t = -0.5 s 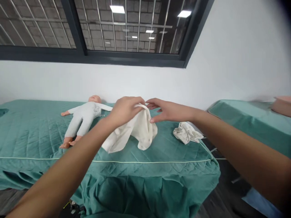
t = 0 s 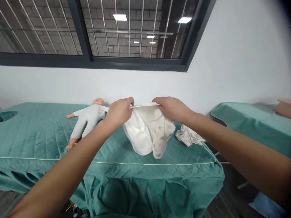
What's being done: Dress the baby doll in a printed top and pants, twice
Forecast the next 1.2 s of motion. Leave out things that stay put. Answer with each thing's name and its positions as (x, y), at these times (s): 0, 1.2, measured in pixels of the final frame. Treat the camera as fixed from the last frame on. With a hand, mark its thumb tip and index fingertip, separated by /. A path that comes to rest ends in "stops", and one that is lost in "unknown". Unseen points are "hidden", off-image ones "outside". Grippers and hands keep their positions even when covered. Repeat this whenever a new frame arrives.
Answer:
white printed baby top: (148, 128) (138, 136)
left hand: (130, 107)/(132, 105) (133, 130)/(132, 127)
right hand: (160, 105)/(153, 105) (137, 130)/(140, 126)

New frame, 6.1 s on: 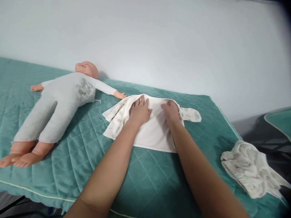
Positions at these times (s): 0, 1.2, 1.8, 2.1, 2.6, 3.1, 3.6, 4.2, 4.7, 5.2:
white printed baby top: (154, 122) (150, 125) (151, 121) (147, 126) (146, 123) (147, 121) (143, 122) (153, 120) (147, 126) (141, 127)
left hand: (151, 109)/(149, 99) (150, 111)/(143, 103) (148, 129)/(145, 118) (117, 131)/(118, 120) (113, 115)/(114, 107) (100, 104)/(101, 97) (114, 111)/(117, 113) (120, 127)/(120, 127) (133, 132)/(134, 130) (104, 119)/(99, 116)
right hand: (162, 105)/(162, 100) (152, 112)/(161, 106) (152, 131)/(158, 121) (146, 158)/(150, 141) (146, 165)/(149, 146) (147, 165)/(149, 147) (144, 146)/(144, 133) (129, 106)/(131, 100) (145, 105)/(144, 101) (133, 99)/(133, 96)

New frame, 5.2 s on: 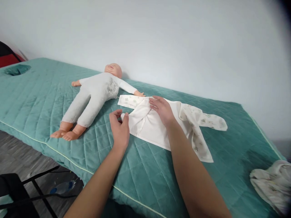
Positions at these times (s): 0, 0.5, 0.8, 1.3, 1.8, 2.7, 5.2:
white printed baby top: (158, 126) (167, 126) (166, 125) (168, 126) (172, 127) (173, 123) (180, 126)
left hand: (126, 114)/(122, 111) (138, 124)/(143, 122) (138, 124)/(140, 123) (138, 126)/(140, 123) (146, 130)/(147, 128) (190, 137)/(187, 141) (208, 149)/(208, 151)
right hand: (154, 99)/(153, 97) (171, 99)/(168, 96) (216, 123)/(221, 120) (234, 126)/(240, 126) (213, 118)/(213, 112) (190, 121)/(186, 120) unknown

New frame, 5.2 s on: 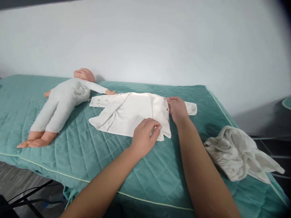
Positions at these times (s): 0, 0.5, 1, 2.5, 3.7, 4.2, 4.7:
left hand: (160, 127)/(162, 129) (168, 142)/(170, 141) (170, 145)/(171, 147) (130, 105)/(126, 99) (129, 100)/(124, 93) (128, 99)/(124, 88) (128, 99)/(125, 95)

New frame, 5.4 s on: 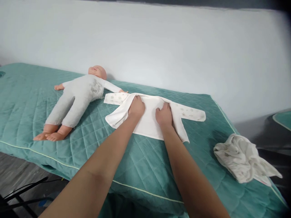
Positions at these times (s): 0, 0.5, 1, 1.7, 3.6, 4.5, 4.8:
white printed baby top: (150, 117) (148, 119) (147, 122) (146, 121) (127, 114) stops
baby doll: (83, 90) (83, 90) (83, 90) (83, 90) (85, 89) (147, 94) (160, 106)
left hand: (141, 101)/(140, 98) (144, 103)/(146, 103) (146, 106)/(147, 105) (146, 111)/(147, 107) (67, 88)/(76, 97) (137, 97)/(141, 96) (154, 109)/(156, 110)
right hand: (160, 108)/(163, 103) (154, 109)/(152, 105) (150, 111)/(151, 105) (149, 114)/(149, 108) (97, 73)/(108, 75) (153, 66)/(163, 64) (164, 86)/(171, 84)

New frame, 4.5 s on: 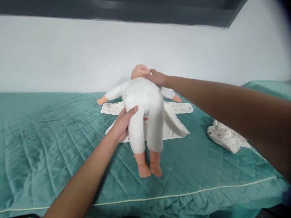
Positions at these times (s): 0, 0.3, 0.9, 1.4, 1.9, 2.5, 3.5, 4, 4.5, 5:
white printed baby top: (169, 123) (169, 123) (136, 127) (134, 126) (133, 124) (135, 124) (134, 122) (130, 123) stops
baby doll: (144, 100) (157, 108) (157, 112) (158, 111) (161, 112) hidden hidden (151, 107) (149, 107) (147, 106)
left hand: (139, 106)/(139, 103) (155, 113)/(154, 113) (132, 113)/(132, 110) (124, 108)/(123, 109) (118, 104)/(116, 107) (129, 107)/(129, 109) (128, 106)/(128, 107) (128, 104)/(128, 105) stops
right hand: (142, 73)/(148, 71) (154, 89)/(158, 86) (132, 104)/(129, 99) (127, 103)/(130, 100) (128, 110)/(134, 106) unknown

